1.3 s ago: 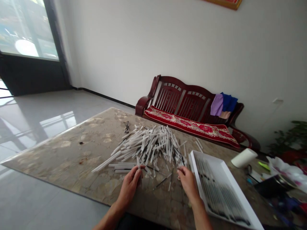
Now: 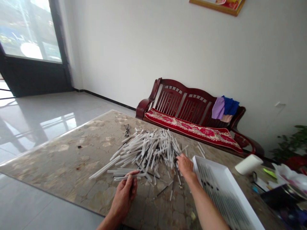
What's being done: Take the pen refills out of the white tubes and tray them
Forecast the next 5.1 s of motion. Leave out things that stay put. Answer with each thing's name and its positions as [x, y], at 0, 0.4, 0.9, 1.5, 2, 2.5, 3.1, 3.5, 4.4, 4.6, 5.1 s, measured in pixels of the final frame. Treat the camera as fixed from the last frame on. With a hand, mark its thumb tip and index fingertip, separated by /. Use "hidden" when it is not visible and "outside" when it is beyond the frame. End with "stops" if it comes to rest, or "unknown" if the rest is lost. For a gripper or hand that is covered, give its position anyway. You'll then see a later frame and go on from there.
white translucent pen tube: [132, 176] [133, 175] [137, 176] [142, 178] [144, 179] [147, 180] [148, 181] [149, 182] [154, 180] [155, 184] [143, 177]
small dark pen tip: hidden hidden [167, 169] [158, 178] [158, 181] [161, 183] hidden hidden hidden hidden hidden
left hand: [133, 175]/[138, 172] [135, 173]/[140, 172] [141, 174]/[143, 174] [146, 177]/[147, 176] [148, 179]/[149, 178] [151, 181]/[152, 180] [153, 181]/[154, 181] [153, 181]/[154, 182] [150, 180]/[146, 177] [153, 186]/[154, 181] [145, 176]/[143, 175]
right hand: [178, 161]/[176, 161] [179, 161]/[177, 162] [166, 169]/[166, 170] [158, 180]/[159, 178] [161, 182]/[159, 181] [163, 181]/[160, 185] [165, 180]/[162, 193] [165, 181]/[160, 193] [163, 183]/[161, 197] [157, 189]/[156, 201] [182, 172]/[181, 172]

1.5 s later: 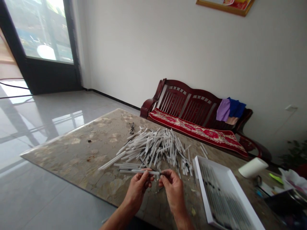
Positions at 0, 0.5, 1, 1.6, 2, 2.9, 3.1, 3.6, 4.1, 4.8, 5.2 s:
white translucent pen tube: [146, 172] [147, 174] [150, 175] [152, 176] [152, 176] [157, 175] [158, 178] [147, 171] [149, 172] [149, 171] [153, 175]
thin black pen refill: hidden hidden hidden hidden hidden hidden hidden [184, 169] [178, 169] [162, 176] [157, 177]
left hand: [150, 172]/[150, 171] [152, 173]/[153, 173] [154, 175]/[155, 175] [156, 175]/[157, 176] [156, 175]/[157, 177] [153, 175]/[149, 172] [156, 180]/[157, 176] [148, 170]/[146, 171] [151, 169]/[148, 171] [151, 170]/[150, 173] [154, 174]/[153, 175]
right hand: [161, 175]/[161, 174] [163, 177]/[161, 177] [165, 177]/[162, 180] [167, 176]/[164, 187] [167, 177]/[162, 188] [165, 179]/[163, 191] [159, 183]/[158, 194] [184, 170]/[182, 171] [183, 174]/[180, 172] [168, 179]/[164, 179] [166, 182]/[163, 181]

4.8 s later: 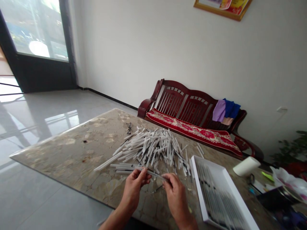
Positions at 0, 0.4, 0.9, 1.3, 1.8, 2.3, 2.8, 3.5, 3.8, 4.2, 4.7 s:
white translucent pen tube: [146, 171] [150, 175] [154, 176] [198, 167] [208, 173] hidden hidden hidden hidden hidden hidden
left hand: [148, 170]/[147, 173] [151, 174]/[150, 175] [155, 175]/[153, 176] [157, 185]/[157, 184] [145, 176]/[147, 177] [146, 177]/[149, 179] [147, 177]/[150, 179] [151, 171]/[152, 172] [146, 168]/[146, 171] [145, 169]/[144, 169] [143, 168]/[142, 168]
right hand: [165, 179]/[161, 178] [163, 181]/[160, 181] [158, 182]/[159, 175] [200, 163]/[196, 164] [207, 169]/[208, 174] [184, 155]/[182, 155] [177, 151]/[175, 150] [154, 183]/[151, 181] [179, 171]/[176, 168] [186, 162]/[184, 162] [187, 166]/[185, 166]

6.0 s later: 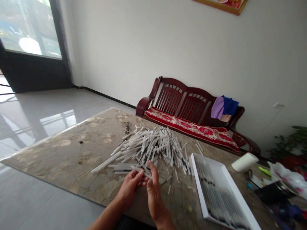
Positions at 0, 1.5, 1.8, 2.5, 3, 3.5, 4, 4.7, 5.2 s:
small dark pen tip: hidden hidden hidden hidden [154, 162] [152, 170] [152, 171] [153, 175] [152, 176]
left hand: [145, 172]/[144, 174] [141, 170]/[138, 170] unknown
right hand: [151, 180]/[151, 163] [156, 163]/[152, 160] [146, 160]/[145, 160] [148, 161]/[147, 161] [153, 163]/[151, 162] [153, 172]/[153, 170] [152, 172]/[152, 171] [154, 171]/[150, 181] [153, 174]/[151, 179]

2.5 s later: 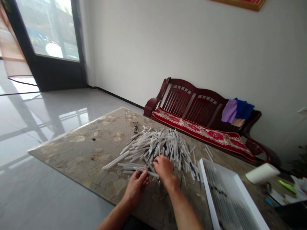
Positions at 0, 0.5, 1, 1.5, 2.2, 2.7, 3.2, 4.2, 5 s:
white translucent pen tube: [146, 172] [147, 171] [147, 172] [147, 171] [148, 173] [149, 174] [150, 176] [153, 179] [148, 175]
small dark pen tip: hidden [162, 164] [161, 173] [161, 173] [161, 177] [161, 178] hidden hidden hidden
left hand: [149, 171]/[147, 171] [148, 171]/[146, 170] [149, 171]/[147, 170] [149, 171]/[147, 170] [150, 173]/[149, 173] [151, 174]/[149, 174] [153, 175]/[150, 176] [154, 177]/[152, 178] [150, 173]/[151, 179]
right hand: [156, 162]/[155, 162] [161, 165]/[159, 164] [161, 174]/[162, 172] [161, 174]/[161, 173] [162, 174]/[159, 183] [162, 176]/[159, 181] [162, 177]/[160, 187] [161, 179]/[155, 193] [172, 160]/[169, 156]

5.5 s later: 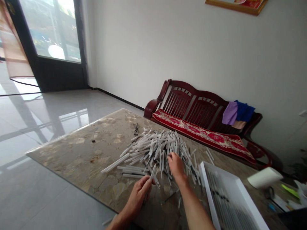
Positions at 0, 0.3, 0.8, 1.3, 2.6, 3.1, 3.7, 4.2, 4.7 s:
white translucent pen tube: [151, 178] [154, 177] [158, 178] [160, 180] [221, 185] hidden hidden hidden hidden
white translucent pen tube: [154, 178] [154, 178] [154, 178] [154, 178] [154, 178] [154, 178] [154, 178] [154, 175] [147, 174]
thin black pen refill: hidden hidden hidden hidden hidden hidden [190, 171] [179, 167] [175, 171]
left hand: [152, 179]/[154, 186] [154, 181]/[154, 190] [157, 185]/[154, 195] [159, 186]/[153, 198] [159, 186]/[158, 193] [159, 187]/[159, 194] [159, 187]/[160, 194] [160, 188]/[160, 194] [154, 178]/[154, 179]
right hand: [169, 157]/[166, 156] [164, 160]/[163, 161] [162, 166]/[163, 168] [159, 168]/[162, 172] [222, 178]/[222, 182] [189, 167]/[188, 167] [191, 175]/[188, 175] [182, 173]/[182, 174] unknown

